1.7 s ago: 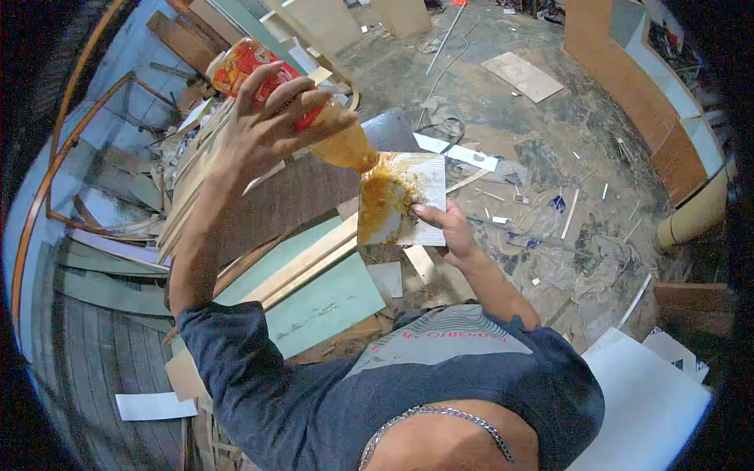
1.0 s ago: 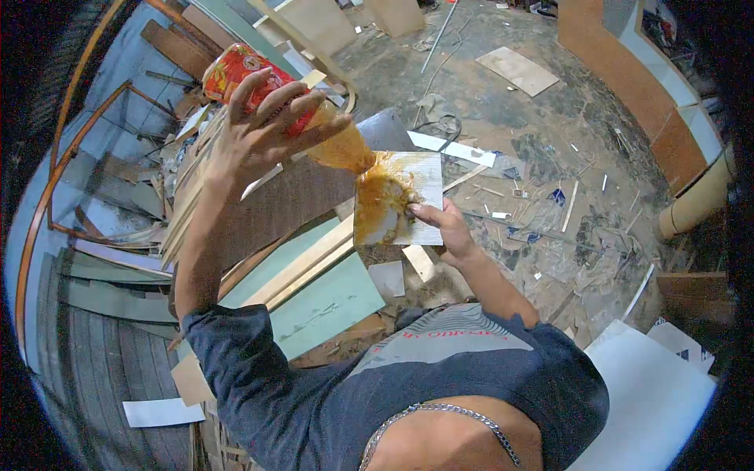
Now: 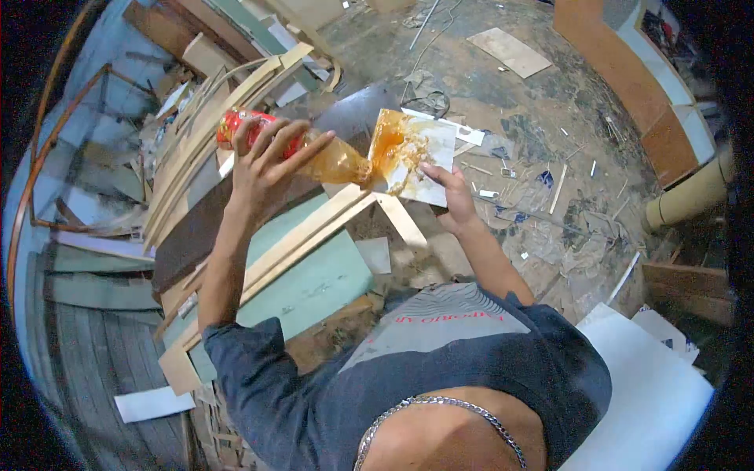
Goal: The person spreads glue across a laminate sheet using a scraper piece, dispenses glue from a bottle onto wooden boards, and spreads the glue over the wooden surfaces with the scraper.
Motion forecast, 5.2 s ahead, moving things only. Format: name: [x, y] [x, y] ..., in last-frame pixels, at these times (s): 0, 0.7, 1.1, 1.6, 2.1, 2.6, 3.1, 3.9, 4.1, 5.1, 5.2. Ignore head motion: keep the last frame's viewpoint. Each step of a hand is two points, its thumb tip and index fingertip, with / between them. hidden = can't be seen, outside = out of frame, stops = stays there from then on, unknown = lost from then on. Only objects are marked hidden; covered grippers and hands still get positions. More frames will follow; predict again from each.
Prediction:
glue bottle with red label: [295, 148] [295, 92] [297, 171] [249, 163] [255, 201] [196, 223] [235, 232] stops
square white laminate scraper: [411, 157] [402, 168] [399, 168] [343, 196] [382, 200] [404, 153] [354, 168] [370, 167] [368, 164] [379, 168] [383, 174]
left hand: [304, 162]/[331, 134] [297, 98]/[315, 64] [301, 176]/[318, 155] [257, 166]/[241, 141] [266, 205]/[250, 191] [204, 213]/[196, 217] [243, 222]/[231, 229] stops
right hand: [426, 165]/[420, 156] [418, 173]/[409, 168] [416, 171]/[407, 168] [354, 196]/[349, 192] [389, 208]/[382, 200] [409, 161]/[413, 162] [381, 173]/[357, 163] [395, 173]/[373, 162] [392, 165]/[373, 158] [404, 160]/[391, 159] [408, 165]/[395, 166]

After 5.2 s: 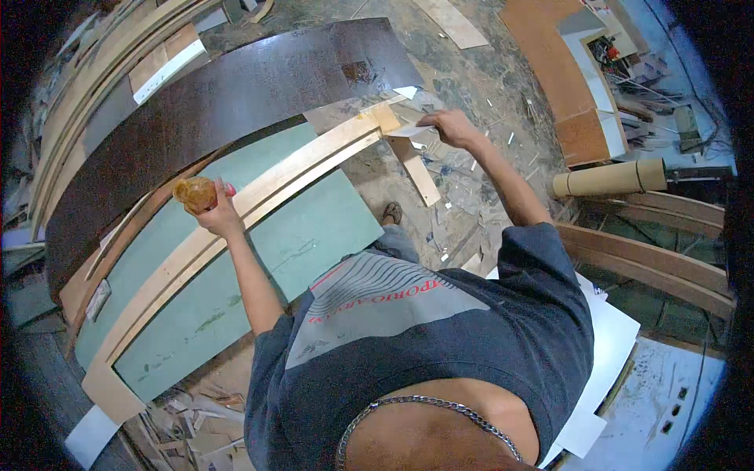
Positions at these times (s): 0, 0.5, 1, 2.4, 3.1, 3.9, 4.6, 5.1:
square white laminate scraper: [406, 130] [397, 102] [393, 108] [436, 181] [503, 174] [399, 101] [301, 182] [401, 127]
right hand: [440, 128]/[422, 124] [432, 109]/[412, 100] [425, 108]/[411, 103] [469, 178]/[451, 173] [522, 195]/[515, 183] [421, 114]/[412, 107] [325, 190]/[307, 178] [396, 144]/[399, 141]

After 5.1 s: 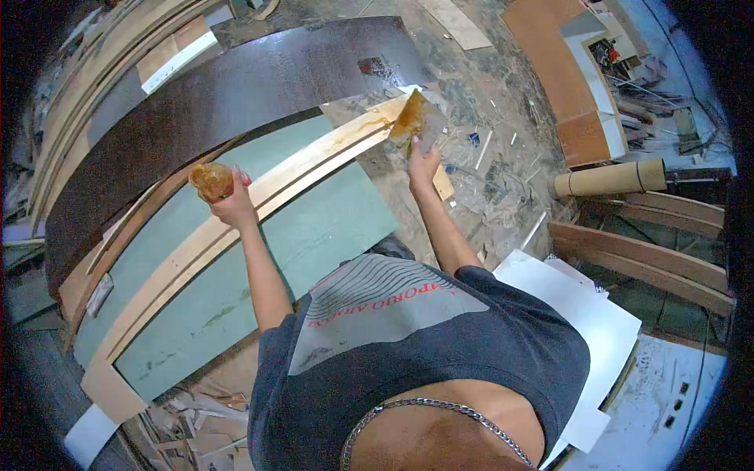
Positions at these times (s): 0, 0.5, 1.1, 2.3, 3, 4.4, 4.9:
glue bottle with red label: [217, 181] [217, 181] [217, 181] [194, 158] [213, 160] [236, 139] [236, 139]
square white laminate scraper: [418, 121] [416, 117] [400, 92] [375, 102] [180, 138] [434, 146] [439, 127]
left hand: [237, 168]/[215, 181] [237, 167]/[213, 179] [235, 168]/[224, 175] [218, 155]/[186, 159] [235, 153]/[222, 147] [291, 160]/[267, 153] [291, 159]/[267, 153]
right hand: [414, 137]/[416, 135] [409, 134]/[416, 130] [407, 109]/[406, 96] [380, 117]/[383, 110] [220, 147]/[188, 137] [437, 160]/[439, 150] [446, 145]/[443, 133]

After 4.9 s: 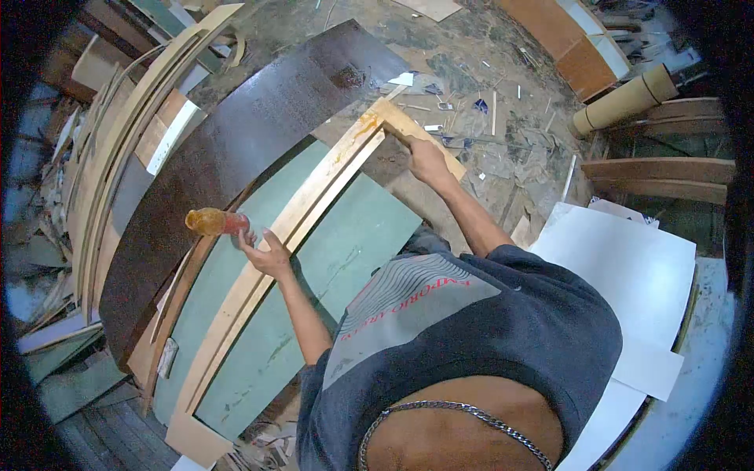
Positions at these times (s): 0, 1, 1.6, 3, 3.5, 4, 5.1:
square white laminate scraper: [399, 135] [373, 111] [319, 141] [280, 251] [477, 106] [426, 92] [430, 132]
left hand: [264, 228]/[243, 230] [242, 234]/[234, 235] [237, 239]/[232, 237] [229, 266]/[230, 262] [301, 238]/[289, 236] [437, 184]/[434, 184] [399, 205]/[405, 194]
right hand: [413, 152]/[407, 140] [378, 124]/[382, 116] [341, 143]/[334, 134] [306, 242]/[295, 239] [486, 118]/[483, 114] [438, 98]/[433, 98] [451, 117]/[435, 122]

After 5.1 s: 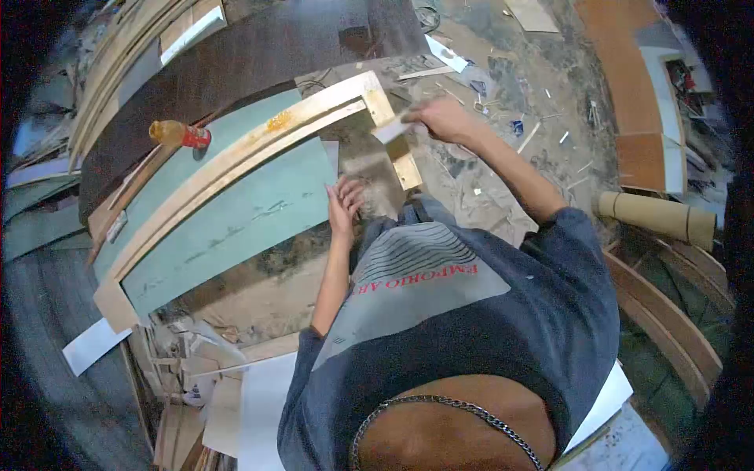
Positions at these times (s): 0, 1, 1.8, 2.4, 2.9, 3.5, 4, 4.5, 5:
square white laminate scraper: [395, 127] [344, 101] [429, 184] [399, 150] [418, 189] [267, 114] [197, 167] [204, 177] [190, 196]
left hand: [325, 187]/[345, 177] [299, 204]/[319, 192] [311, 201]/[325, 194] [245, 166]/[218, 147] [222, 180]/[199, 160] [178, 214]/[160, 191] [175, 213]/[156, 192] [177, 211]/[163, 190] [177, 212]/[164, 189]
right hand: [427, 121]/[407, 119] [336, 137]/[338, 125] [457, 189]/[443, 178] [436, 152]/[414, 145] [443, 204]/[422, 192] [277, 132]/[278, 120] [207, 177]/[208, 169] [221, 179]/[207, 172] [203, 204]/[193, 195]

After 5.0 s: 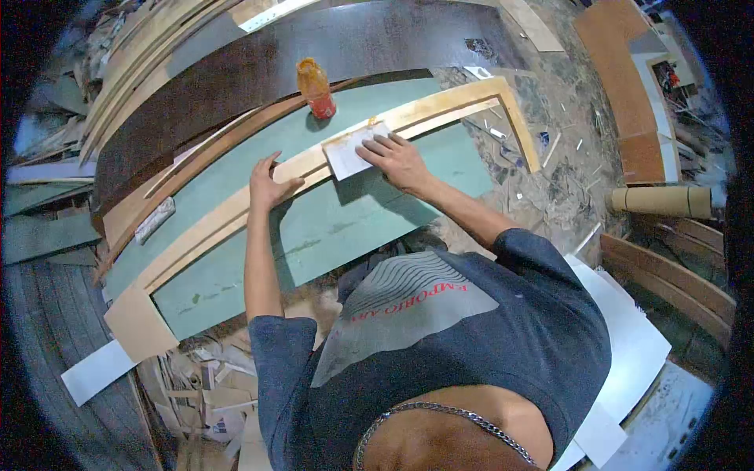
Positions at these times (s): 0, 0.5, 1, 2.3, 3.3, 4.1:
square white laminate scraper: [356, 151] [280, 175] [500, 95] [462, 98] [341, 138] [324, 154]
left hand: [300, 181]/[279, 152] [262, 211]/[241, 173] [262, 203]/[243, 170] [263, 203]/[247, 173] [262, 202]/[248, 174] [254, 209]/[240, 181]
right hand: [375, 162]/[363, 149] [308, 192]/[287, 180] [501, 109]/[506, 101] [467, 112]/[466, 100] [365, 162]/[355, 144] [355, 159]/[330, 150]

